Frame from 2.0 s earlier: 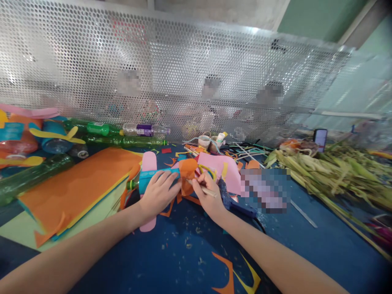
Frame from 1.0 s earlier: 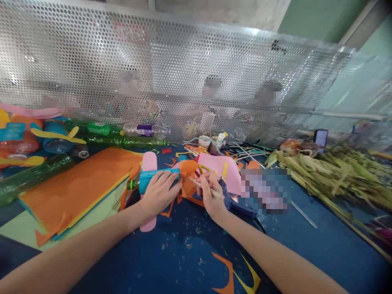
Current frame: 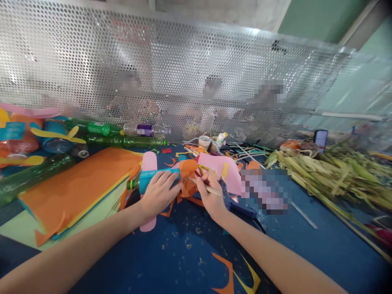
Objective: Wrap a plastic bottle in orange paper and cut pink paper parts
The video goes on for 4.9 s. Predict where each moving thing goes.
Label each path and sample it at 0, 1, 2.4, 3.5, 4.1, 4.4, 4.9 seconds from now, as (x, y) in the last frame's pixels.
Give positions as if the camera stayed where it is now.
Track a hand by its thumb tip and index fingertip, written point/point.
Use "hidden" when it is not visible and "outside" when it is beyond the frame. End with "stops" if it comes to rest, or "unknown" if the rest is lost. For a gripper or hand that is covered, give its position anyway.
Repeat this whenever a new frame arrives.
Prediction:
cream-colored pen: (206, 187) (205, 187) (206, 188) (206, 187) (219, 179) (212, 181) (208, 182)
right hand: (199, 178)/(203, 187) (198, 179)/(202, 187) (199, 179)/(203, 187) (200, 179)/(205, 188) (210, 168)/(216, 179) (204, 171)/(209, 180) (201, 174)/(205, 183)

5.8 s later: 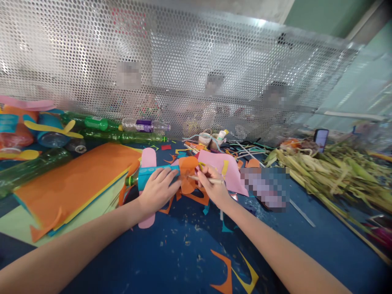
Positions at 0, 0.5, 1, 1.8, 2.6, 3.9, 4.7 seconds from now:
cream-colored pen: (206, 180) (207, 179) (207, 179) (207, 184) (249, 221) (207, 188) (207, 188)
dark blue hot glue gun: (241, 207) (241, 207) (241, 207) (241, 207) (234, 202) (235, 196) (235, 196)
right hand: (199, 172)/(204, 180) (199, 173)/(204, 180) (199, 172)/(204, 181) (198, 177)/(198, 181) (241, 213)/(237, 210) (199, 180)/(203, 185) (197, 180)/(203, 186)

